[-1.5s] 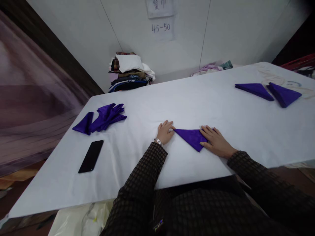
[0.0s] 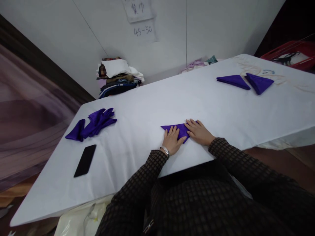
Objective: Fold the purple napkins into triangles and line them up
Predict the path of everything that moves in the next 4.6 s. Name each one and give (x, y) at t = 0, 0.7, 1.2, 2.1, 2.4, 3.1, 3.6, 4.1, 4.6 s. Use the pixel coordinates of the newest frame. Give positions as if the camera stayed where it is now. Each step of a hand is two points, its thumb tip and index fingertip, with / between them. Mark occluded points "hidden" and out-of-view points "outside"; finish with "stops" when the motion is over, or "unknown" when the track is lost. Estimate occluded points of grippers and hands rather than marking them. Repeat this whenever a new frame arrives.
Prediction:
purple napkin: (181, 130) (182, 128) (183, 127) (183, 129) (182, 130) (191, 124) (209, 93) (208, 85) hidden
left hand: (185, 137)/(180, 129) (184, 132)/(179, 124) (183, 134)/(181, 124) (178, 125)/(178, 123) (178, 127)/(177, 126) (189, 121)/(189, 120) (183, 121)/(185, 117) stops
right hand: (188, 132)/(184, 124) (184, 132)/(181, 123) (186, 133)/(184, 121) (190, 131)/(188, 120) (190, 131)/(189, 120) (190, 126)/(188, 124) (206, 94)/(207, 93) (210, 81)/(210, 83) unknown

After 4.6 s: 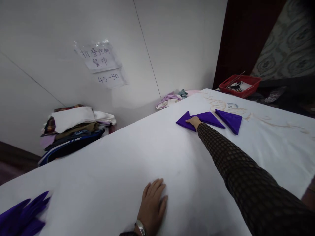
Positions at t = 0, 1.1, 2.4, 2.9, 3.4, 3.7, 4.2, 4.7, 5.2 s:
purple napkin: (24, 214) (24, 214) (24, 214) (24, 214) (24, 214) (30, 221) (41, 215) (72, 202) (143, 199)
left hand: (163, 196)/(167, 186) (163, 196)/(166, 186) (164, 206)/(168, 193) outside outside outside outside (64, 233)/(76, 214) outside/(148, 228)

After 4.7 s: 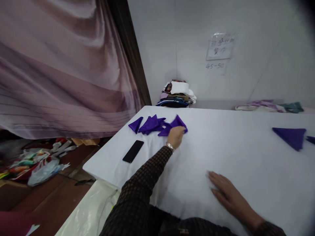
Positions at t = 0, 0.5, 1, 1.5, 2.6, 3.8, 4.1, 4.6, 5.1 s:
purple napkin: (174, 127) (209, 156) (204, 156) (213, 168) (213, 171) (219, 176) (227, 175) (260, 180) (249, 185)
left hand: (182, 134)/(186, 131) (216, 179)/(221, 169) (204, 165)/(208, 165) (216, 170)/(222, 168) (200, 161)/(199, 162) (238, 179)/(239, 161) (224, 174)/(226, 161) (214, 162)/(214, 164) (244, 192)/(248, 194)
right hand: (215, 190)/(210, 175) (218, 178)/(215, 164) (220, 185)/(213, 173) (243, 200)/(241, 196) (220, 186)/(217, 173) (254, 171)/(239, 169) (299, 171)/(271, 164) outside (284, 209)/(279, 178)

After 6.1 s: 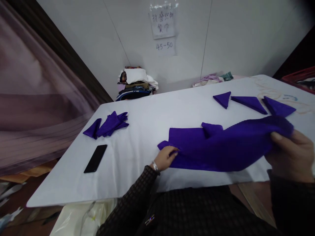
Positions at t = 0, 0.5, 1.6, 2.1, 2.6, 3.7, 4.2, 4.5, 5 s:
purple napkin: (221, 146) (173, 85) (181, 141) (181, 141) (185, 140) (202, 141) (202, 141) (205, 140) (202, 139)
left hand: (176, 153)/(178, 152) (113, 68)/(113, 61) (144, 181)/(153, 172) (139, 172)/(145, 167) (152, 158)/(155, 156) (176, 159)/(178, 155) (185, 160)/(187, 153) (188, 163)/(191, 157) (188, 161)/(192, 156)
right hand: (263, 133)/(267, 129) (241, 44)/(240, 44) (233, 152)/(229, 150) (202, 178)/(194, 167) (169, 180)/(163, 157) (217, 157)/(215, 153) (218, 144)/(213, 142) (230, 143)/(225, 140) (228, 151)/(228, 149)

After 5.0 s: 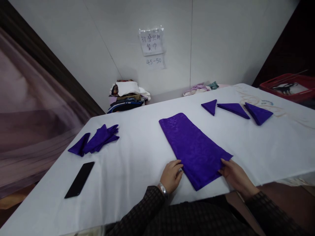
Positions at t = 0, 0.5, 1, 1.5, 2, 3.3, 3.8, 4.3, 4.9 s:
purple napkin: (193, 148) (194, 148) (193, 148) (192, 150) (184, 141) (177, 144) (177, 146) (177, 146) (179, 145)
left hand: (182, 172)/(185, 166) (181, 173)/(185, 168) (170, 150)/(175, 146) (163, 129)/(167, 127) (148, 138)/(150, 139) (141, 154)/(139, 151) stops
right hand: (219, 159)/(218, 157) (223, 164)/(223, 159) (233, 163)/(232, 154) (225, 162)/(224, 154) (214, 136)/(211, 129) (219, 150)/(218, 144) (216, 147)/(219, 142) (219, 147)/(217, 141) (218, 145)/(217, 139)

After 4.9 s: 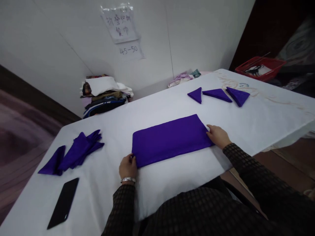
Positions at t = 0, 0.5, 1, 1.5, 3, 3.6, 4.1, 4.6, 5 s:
left hand: (133, 157)/(132, 155) (163, 153)/(162, 144) (164, 151)/(160, 143) (168, 147)/(163, 140) (137, 142)/(135, 141) (136, 139)/(136, 140) (134, 140)/(135, 141) (142, 135)/(141, 132) (152, 135)/(147, 130)
right hand: (207, 132)/(206, 126) (160, 164)/(158, 149) (190, 150)/(191, 137) (204, 146)/(205, 135) (195, 141)/(194, 130) (184, 134)/(182, 125) (184, 133)/(184, 125) (176, 136)/(175, 127) (167, 136)/(168, 127)

